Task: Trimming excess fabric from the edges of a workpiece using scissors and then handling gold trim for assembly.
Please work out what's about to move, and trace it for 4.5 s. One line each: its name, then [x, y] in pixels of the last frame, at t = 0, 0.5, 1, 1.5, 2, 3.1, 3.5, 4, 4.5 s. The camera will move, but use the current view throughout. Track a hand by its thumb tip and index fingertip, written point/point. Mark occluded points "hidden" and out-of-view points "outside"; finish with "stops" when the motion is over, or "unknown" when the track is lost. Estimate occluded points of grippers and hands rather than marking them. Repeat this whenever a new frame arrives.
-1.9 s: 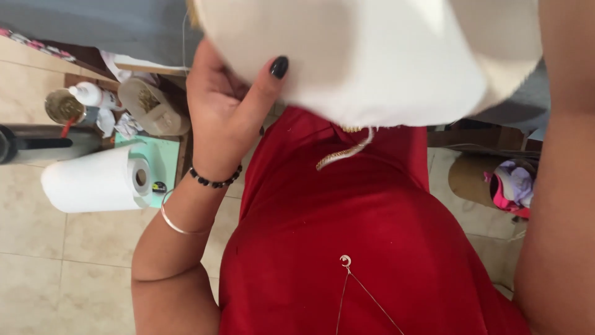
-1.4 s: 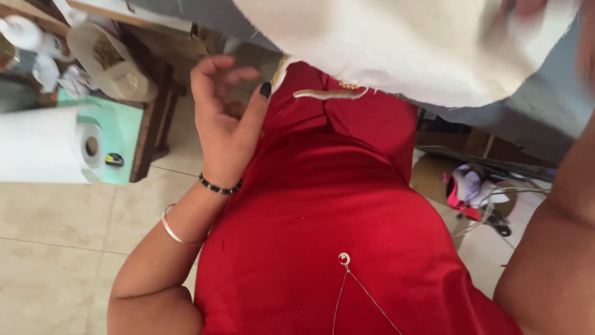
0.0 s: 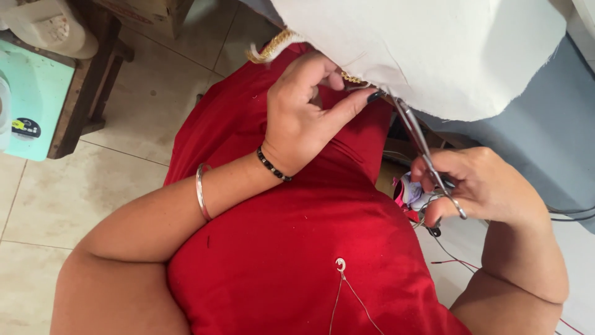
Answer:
white fabric piece: [432, 51] [429, 51] [425, 56] [424, 61] [425, 61] [422, 62] [419, 60] [430, 56] [433, 62]
metal scissors: [424, 154] [427, 149] [404, 171] [397, 176] [397, 178] [398, 176] [417, 164] [464, 148] [480, 174]
gold and white trim strip: [350, 78] [347, 86] [343, 91] [346, 103] [348, 105] [347, 107] [346, 105] [354, 111] [362, 106]
left hand: [369, 90]/[337, 90] [360, 108]/[355, 108] [348, 116]/[351, 101] [349, 127]/[356, 118] [350, 127]/[358, 121] [350, 128]/[357, 125] [350, 130]/[354, 125] [335, 117]/[344, 110] [354, 117]/[361, 110]
right hand: [427, 218]/[425, 186] [430, 216]/[428, 186] [415, 228]/[405, 202] [406, 226]/[397, 201] [399, 228]/[400, 201] [390, 218]/[405, 199] [422, 135]/[424, 123] [443, 97]/[443, 107] [413, 211]/[441, 174]

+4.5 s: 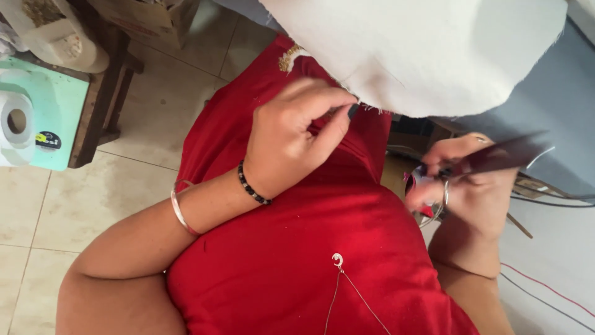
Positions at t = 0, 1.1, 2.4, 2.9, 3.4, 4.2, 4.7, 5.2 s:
metal scissors: [479, 162] [389, 167] [439, 153] [443, 147] [394, 163] [389, 166] stops
left hand: [346, 112]/[353, 104] [344, 121]/[355, 111] [337, 119]/[346, 109] [336, 116]/[345, 105] [339, 116]/[349, 102] stops
right hand: [413, 203]/[439, 164] [392, 216]/[397, 195] [383, 184]/[396, 164] [431, 98]/[426, 106] [407, 225]/[389, 188] [393, 218]/[391, 192] stops

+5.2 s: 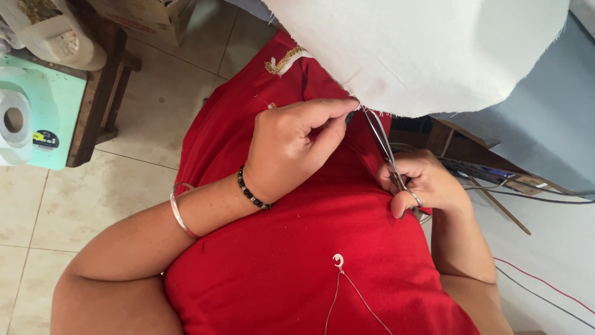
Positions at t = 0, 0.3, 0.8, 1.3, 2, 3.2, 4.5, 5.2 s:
white fabric piece: [423, 52] [424, 51] [423, 50] [421, 52] [428, 51] [419, 61] [415, 61] [414, 61]
metal scissors: [390, 163] [391, 162] [394, 160] [432, 154] [449, 128] [397, 162] [402, 172] [402, 170]
gold and white trim strip: [353, 102] [354, 102] [349, 96] [349, 101] [359, 105] [370, 107] [365, 120] [366, 120]
left hand: [340, 117]/[354, 103] [339, 117]/[353, 103] [338, 111]/[352, 100] [336, 114]/[349, 102] [343, 112]/[353, 105] [367, 113]/[367, 115] [361, 136]/[366, 133] [360, 134]/[365, 131]
right hand: [397, 211]/[395, 190] [398, 211]/[395, 192] [405, 214]/[405, 203] [393, 198]/[412, 178] [451, 86]/[436, 100] [395, 211]/[399, 189] [409, 223]/[408, 203] [399, 217]/[408, 202]

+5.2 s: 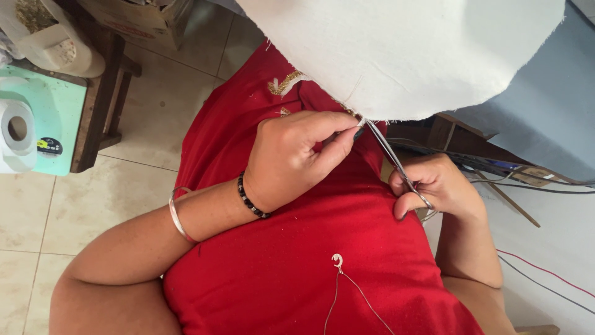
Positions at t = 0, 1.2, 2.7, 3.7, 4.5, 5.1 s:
white fabric piece: [400, 54] [415, 41] [433, 29] [379, 27] [367, 26] [369, 28]
metal scissors: [398, 166] [496, 135] [328, 15] [433, 121] [452, 97] [457, 94]
gold and white trim strip: [355, 116] [336, 90] [247, 70] [244, 87] stops
left hand: [350, 130]/[355, 127] [322, 104]/[318, 76] [294, 78]/[297, 79] [288, 101]/[299, 76] [284, 101]/[301, 91] [284, 103]/[302, 87]
right hand: [396, 213]/[406, 197] [413, 161]/[433, 141] [322, 17]/[375, 6] [479, 193]/[474, 157] [492, 163]/[504, 123] [486, 154]/[528, 117]

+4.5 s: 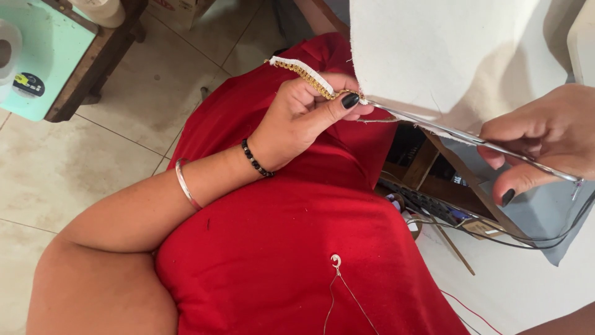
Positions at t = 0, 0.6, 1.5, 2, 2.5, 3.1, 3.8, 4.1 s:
white fabric piece: [451, 58] [452, 59] [468, 65] [467, 66] [465, 66] [427, 96] [429, 99] [444, 102]
metal scissors: [470, 139] [474, 137] [344, 28] [371, 30] [400, 32] [429, 182] [409, 173] [407, 188]
gold and white trim strip: [311, 76] [312, 78] [312, 96] [333, 101] [350, 89] [353, 116] [361, 124] [368, 122]
left hand: [353, 101]/[365, 96] [352, 102]/[366, 94] [352, 100]/[350, 85] [350, 107]/[352, 101] [375, 124]/[367, 93] [388, 141]/[379, 141] [400, 144]/[389, 152] [408, 145]/[366, 166]
right hand: [493, 200]/[507, 170] [490, 191]/[529, 168] [350, 76]/outside unknown

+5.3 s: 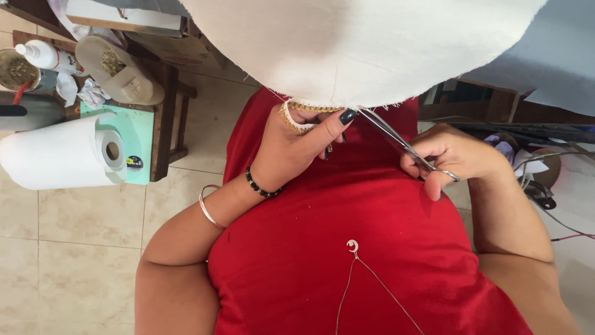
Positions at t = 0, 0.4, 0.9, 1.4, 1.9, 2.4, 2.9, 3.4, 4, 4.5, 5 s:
white fabric piece: [363, 48] [361, 48] [359, 48] [353, 48] [369, 46] [378, 52] [379, 60] [374, 64] stops
metal scissors: [409, 149] [405, 147] [434, 85] [472, 73] [496, 79] [482, 131] [423, 166] stops
gold and white trim strip: [297, 114] [298, 113] [296, 108] [297, 98] [313, 97] [325, 105] [331, 120] [328, 126] stops
left hand: [347, 116]/[347, 137] [344, 112]/[345, 129] [342, 117]/[338, 116] [324, 110]/[328, 110] [345, 107]/[346, 106] [361, 115]/[363, 107] [368, 130]/[365, 128] [360, 136]/[361, 131] stops
right hand: [437, 195]/[421, 176] [420, 196]/[423, 177] [379, 128]/[397, 99] [408, 89]/[421, 95] [435, 74]/[443, 90] [438, 190]/[441, 149] [442, 218]/[439, 189] [438, 217]/[436, 188] [436, 214]/[440, 188] [445, 215]/[445, 187] [445, 215]/[445, 188]

